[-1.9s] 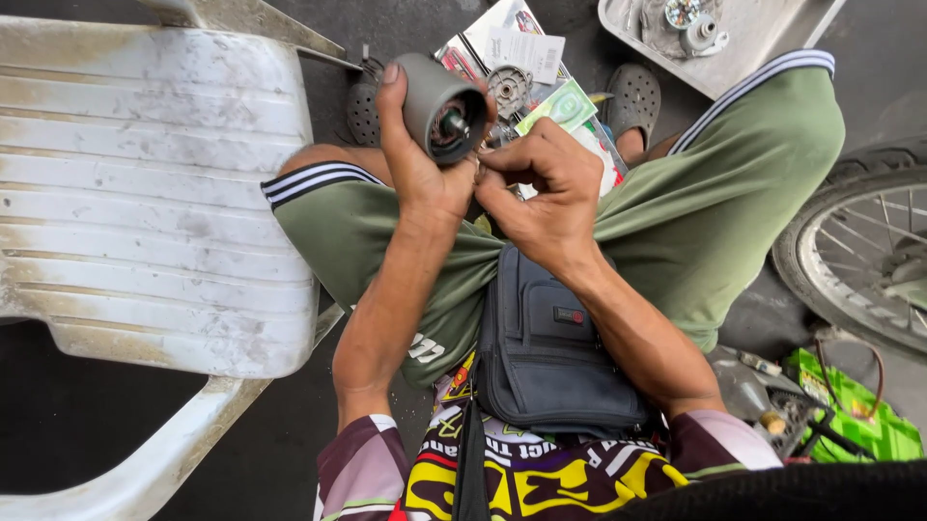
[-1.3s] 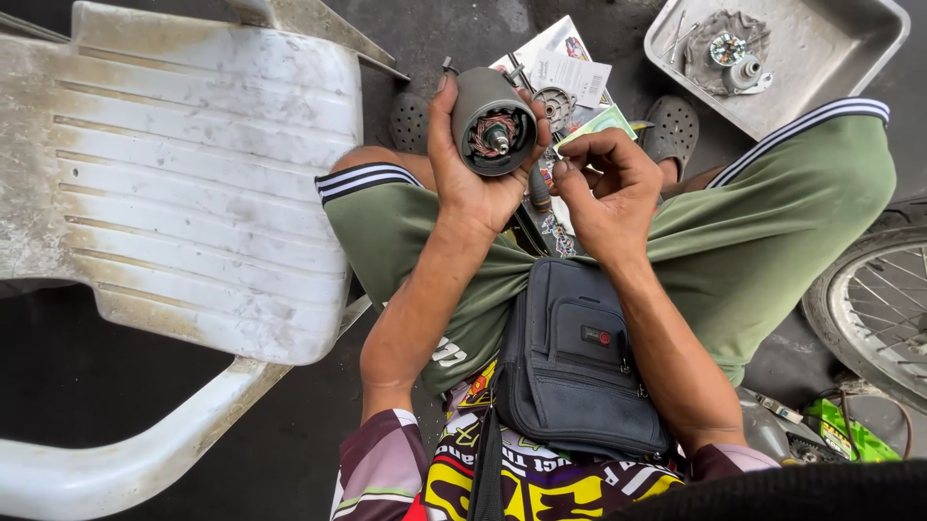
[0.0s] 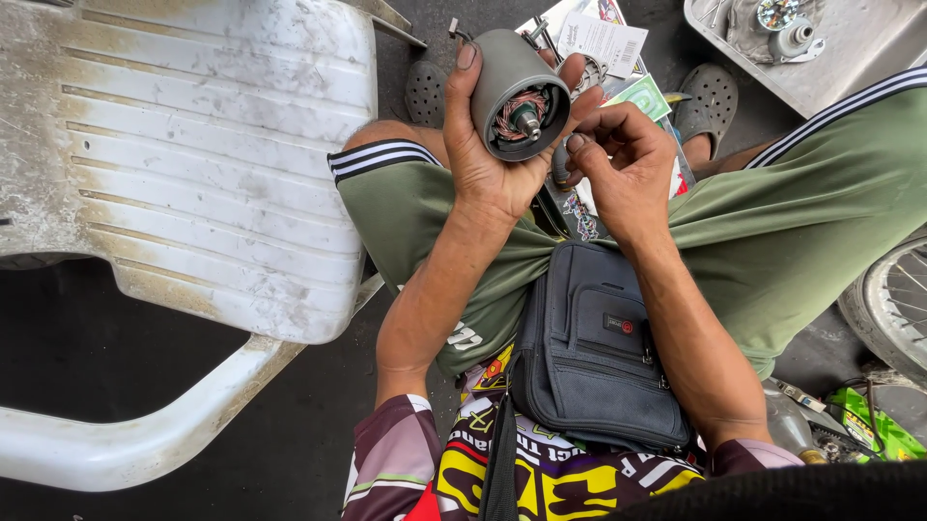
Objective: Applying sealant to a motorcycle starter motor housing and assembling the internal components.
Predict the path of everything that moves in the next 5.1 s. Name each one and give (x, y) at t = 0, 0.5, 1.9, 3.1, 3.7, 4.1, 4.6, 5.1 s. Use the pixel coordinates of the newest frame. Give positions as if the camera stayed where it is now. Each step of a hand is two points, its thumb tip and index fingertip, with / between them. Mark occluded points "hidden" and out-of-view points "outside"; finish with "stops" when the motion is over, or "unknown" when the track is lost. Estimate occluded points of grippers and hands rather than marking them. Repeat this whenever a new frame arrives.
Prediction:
copper-wound motor armature: (523, 116) (520, 122) (517, 118) (533, 116) (528, 94) (529, 98) (530, 107) (530, 118)
left hand: (469, 57)/(522, 50) (457, 59)/(518, 49) (453, 55)/(517, 46) (473, 56)/(443, 22) (465, 58)/(530, 64) (475, 56)/(505, 68) (461, 49)/(524, 48) (453, 46)/(515, 47)
right hand: (575, 139)/(580, 137) (564, 143)/(570, 143) (558, 144)/(563, 147) (524, 128)/(563, 157) (525, 105)/(560, 147) (532, 106)/(561, 150) (534, 115)/(562, 160) (536, 127)/(560, 170)

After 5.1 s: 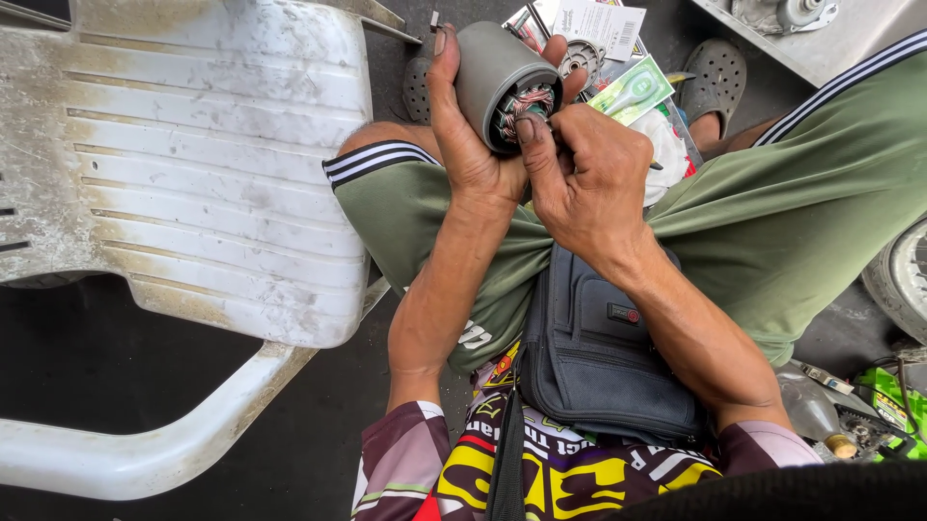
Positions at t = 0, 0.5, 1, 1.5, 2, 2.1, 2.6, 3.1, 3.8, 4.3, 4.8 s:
gray cylindrical motor housing: (504, 84) (513, 83) (516, 85) (523, 81) (517, 85) (518, 85) (526, 81) (529, 82) (525, 81) (524, 77) (496, 72)
copper-wound motor armature: (527, 110) (532, 112) (530, 109) (537, 106) (528, 110) (530, 110) (542, 110) (543, 110) (544, 107) (547, 115) (576, 122)
left hand: (444, 41)/(508, 37) (455, 41)/(499, 30) (465, 49)/(519, 43) (473, 45)/(531, 39) (466, 46)/(525, 36) (466, 47)/(525, 35) (472, 39)/(546, 52) (476, 39)/(537, 49) (471, 36)/(531, 41) (469, 31)/(511, 34) (435, 36)/(509, 36)
right hand: (533, 120)/(561, 162) (530, 126)/(562, 169) (523, 122)/(558, 157) (533, 118)/(562, 150) (522, 123)/(556, 153) (524, 123)/(558, 154) (542, 124)/(570, 165) (541, 122)/(571, 162) (548, 124)/(571, 165) (570, 134)/(584, 178) (610, 125)/(639, 138)

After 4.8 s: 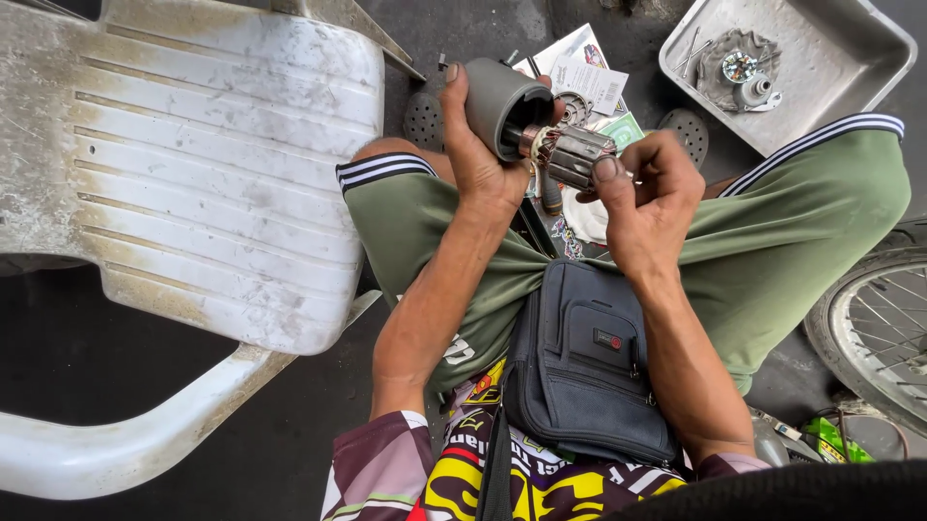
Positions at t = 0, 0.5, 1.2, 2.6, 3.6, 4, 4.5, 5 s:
gray cylindrical motor housing: (504, 107) (496, 104) (486, 114) (492, 103) (488, 90) (508, 83) (524, 80) (521, 77)
copper-wound motor armature: (574, 153) (582, 186) (568, 215) (573, 224) (621, 158) (592, 176) (584, 181) (576, 188)
left hand: (456, 69)/(517, 79) (444, 67)/(498, 64) (431, 96)/(453, 63) (435, 77)/(494, 63) (428, 60)/(465, 55) (476, 75)/(493, 59) (486, 59)/(517, 52) (489, 57)/(522, 57)
right hand: (604, 157)/(626, 173) (558, 193)/(577, 157) (546, 223)/(570, 187) (559, 226)/(577, 199) (601, 171)/(617, 132) (593, 196)/(591, 157) (582, 209)/(592, 168) (574, 220)/(582, 171)

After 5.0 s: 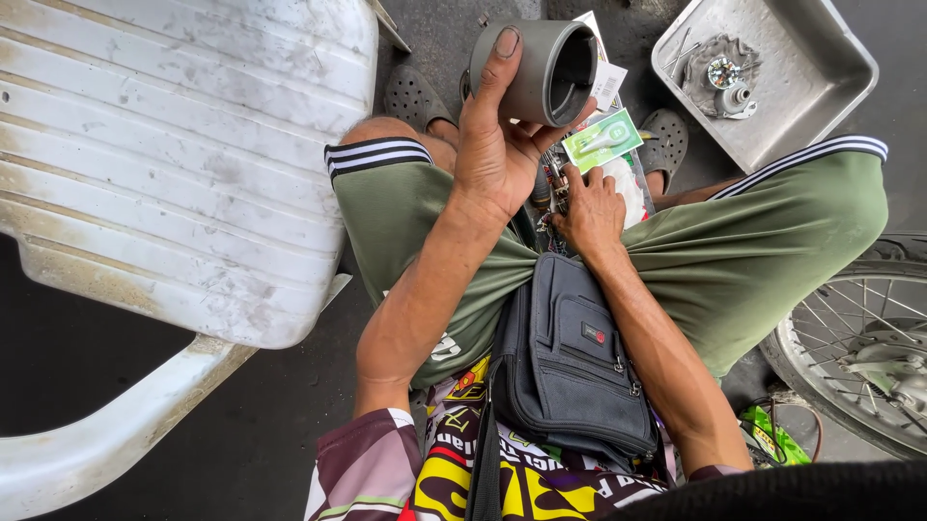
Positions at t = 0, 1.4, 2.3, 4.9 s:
gray cylindrical motor housing: (536, 72) (569, 111) (566, 102) (539, 128)
left hand: (509, 48)/(534, 49) (562, 76)/(560, 70) (559, 67)/(555, 73) (504, 82)/(482, 76)
right hand: (557, 218)/(568, 169) (599, 106)/(597, 68) (608, 108)/(599, 74) (613, 228)/(627, 189)

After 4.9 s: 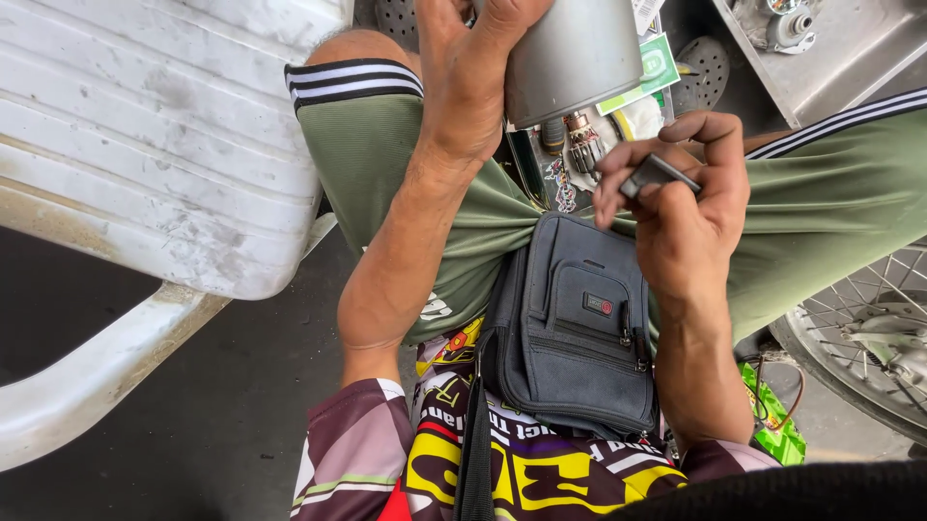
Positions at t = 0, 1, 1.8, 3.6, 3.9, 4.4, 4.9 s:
gray cylindrical motor housing: (572, 55) (557, 34) (556, 18) (494, 86) (489, 93) (469, 86) (539, 98)
dark curved magnet segment: (659, 179) (610, 174) (608, 197) hidden hidden hidden hidden
left hand: outside outside outside (534, 82)/(511, 74) (515, 84)/(495, 81) (470, 103)/(463, 107) (517, 43)/(516, 81)
right hand: (645, 191)/(672, 143) (604, 180)/(618, 188) (611, 208)/(623, 237) (597, 84)/(600, 99) (600, 84)/(590, 94) (578, 83)/(566, 124) (576, 100)/(589, 131)

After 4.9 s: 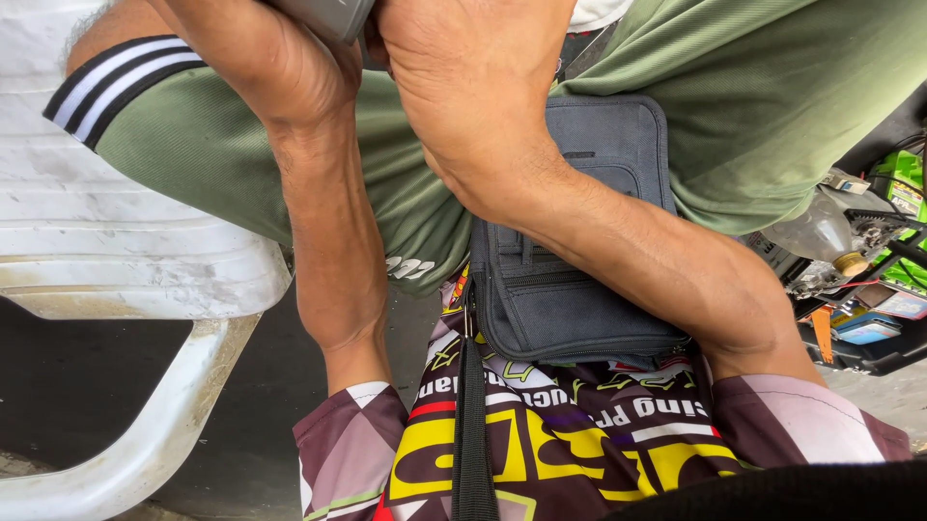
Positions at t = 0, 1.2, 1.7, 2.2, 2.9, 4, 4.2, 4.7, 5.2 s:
gray cylindrical motor housing: (326, 14) outside outside outside outside outside outside outside outside
right hand: outside/(410, 30) outside outside outside/(355, 34) (324, 75)/(415, 76) (368, 107)/(293, 12) (358, 21)/(320, 3) (519, 176)/(483, 120) (439, 279)/(427, 269)

